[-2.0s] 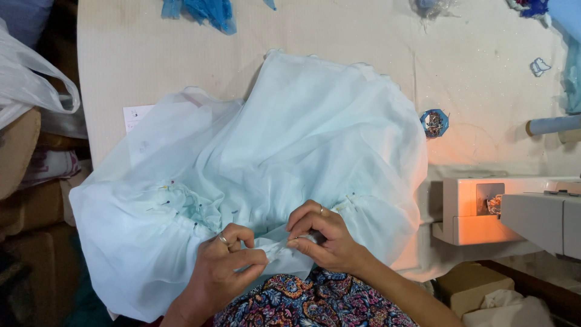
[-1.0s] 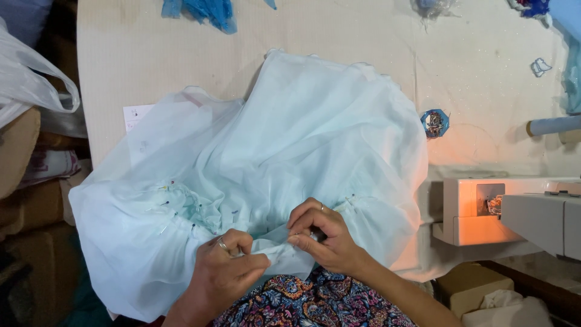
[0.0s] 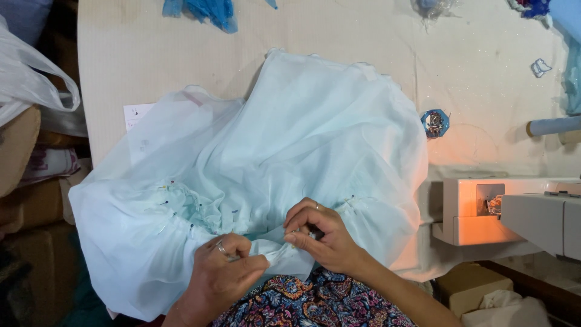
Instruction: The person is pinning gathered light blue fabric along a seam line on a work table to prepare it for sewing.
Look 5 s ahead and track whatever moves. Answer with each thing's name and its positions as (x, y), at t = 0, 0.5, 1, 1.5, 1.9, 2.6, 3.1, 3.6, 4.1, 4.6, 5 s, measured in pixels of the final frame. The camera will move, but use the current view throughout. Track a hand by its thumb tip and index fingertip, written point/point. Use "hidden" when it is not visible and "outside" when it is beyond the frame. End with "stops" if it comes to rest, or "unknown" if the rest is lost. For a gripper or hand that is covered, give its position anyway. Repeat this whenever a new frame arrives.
light blue gathered skirt: (259, 182) (259, 182) (260, 181) (259, 181) (259, 181) (258, 181) (256, 180) (248, 185) (246, 187) stops
left hand: (257, 256)/(260, 268) (258, 258)/(261, 267) (263, 254)/(262, 266) (268, 259)/(266, 260) (272, 257)/(266, 257) (269, 258)/(267, 259) (268, 250)/(262, 252) (271, 248)/(266, 230) (268, 244)/(264, 228) (271, 249)/(265, 228) (267, 243)/(263, 223)
right hand: (285, 237)/(287, 233) (283, 242)/(284, 243) (286, 234)/(286, 235) (284, 245)/(288, 241) (285, 243)/(289, 238) (280, 258)/(281, 253) (280, 260)/(281, 254) (282, 249)/(287, 244) (275, 257)/(276, 253) (280, 244)/(285, 242) (270, 256)/(271, 251)

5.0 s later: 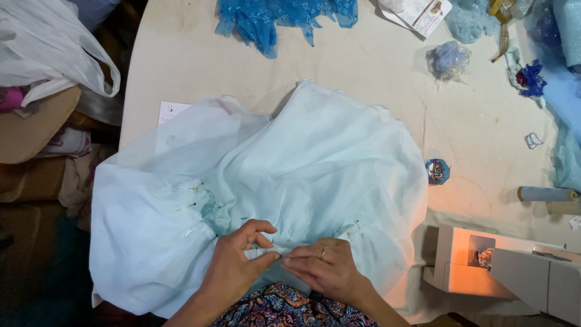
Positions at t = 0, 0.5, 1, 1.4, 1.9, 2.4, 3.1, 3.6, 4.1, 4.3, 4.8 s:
light blue gathered skirt: (268, 199) (268, 199) (266, 199) (265, 198) (269, 208) (288, 218) (431, 218) (447, 95) (472, 133) (385, 137) (319, 114)
left hand: (277, 255)/(276, 235) (276, 255)/(277, 244) (277, 269)/(275, 263) (276, 269)/(275, 267) (231, 198)/(229, 210) (225, 183)/(207, 184) (265, 127)/(251, 148) (304, 196)/(324, 143) (245, 117)/(226, 73) (152, 23)/outside (87, 10)/outside
right hand: (283, 266)/(286, 261) (285, 258)/(282, 247) (287, 252)/(282, 241) (282, 258)/(276, 245) (285, 305)/(293, 283) (349, 319)/(346, 313) outside unknown

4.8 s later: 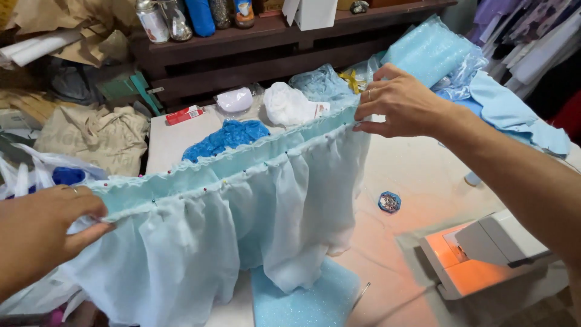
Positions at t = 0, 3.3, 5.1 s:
light blue gathered skirt: (231, 213) (202, 208) (208, 225)
glittery blue tulle piece: (304, 300) (325, 272) (342, 287)
left hand: (108, 226)/(98, 224) (293, 210)/(288, 194) outside
right hand: (353, 128)/(363, 122) (337, 279)/(348, 263) (393, 294)/(399, 294)

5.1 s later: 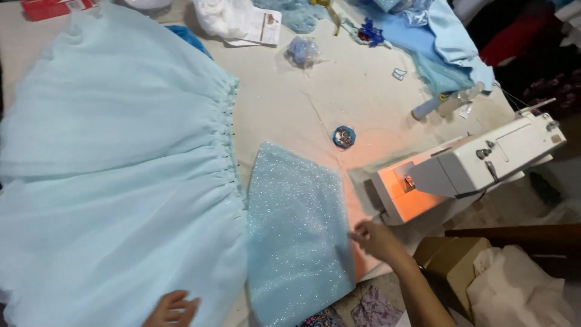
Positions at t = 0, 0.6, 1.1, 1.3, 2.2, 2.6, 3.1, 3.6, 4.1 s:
glittery blue tulle piece: (298, 232) (294, 217) (291, 218) (289, 219) (370, 134) (403, 38) (308, 103) (203, 176) (189, 166)
small blue pin container: (343, 137) (342, 109) (344, 101) stops
left hand: (199, 300)/(184, 295) (262, 276)/(246, 271) (267, 277)/(253, 279) (263, 280)/(240, 283) (302, 201)/(264, 169) (290, 146)/(287, 136) unknown
right hand: (349, 234)/(353, 232) (334, 119)/(360, 102) (269, 161)/(269, 151) (269, 160)/(272, 154) (515, 25)/(508, 12) unknown

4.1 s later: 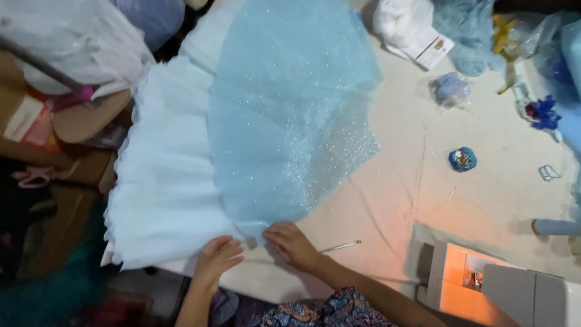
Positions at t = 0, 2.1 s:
left hand: (234, 243)/(231, 238) (224, 196)/(220, 201)
right hand: (272, 243)/(263, 234) (389, 120)/(395, 120)

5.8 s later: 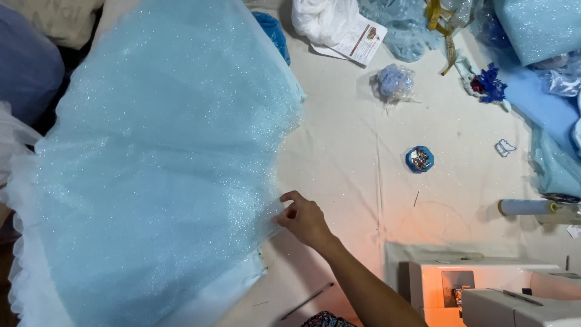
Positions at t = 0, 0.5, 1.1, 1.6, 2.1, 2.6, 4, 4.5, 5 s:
glittery blue tulle piece: (163, 159) (171, 148) (167, 151) (163, 163) (164, 177) (164, 177) (114, 173) (95, 149) (120, 225)
slim ballpoint pen: (307, 301) (307, 301) (307, 301) (306, 302) (318, 265) (397, 183) stops
right hand: (277, 220)/(280, 203) (185, 227)/(183, 216) (273, 184)/(271, 177) (325, 301)/(321, 283) (334, 270)/(336, 266) (249, 259)/(245, 228) outside outside (280, 121)/(281, 124)

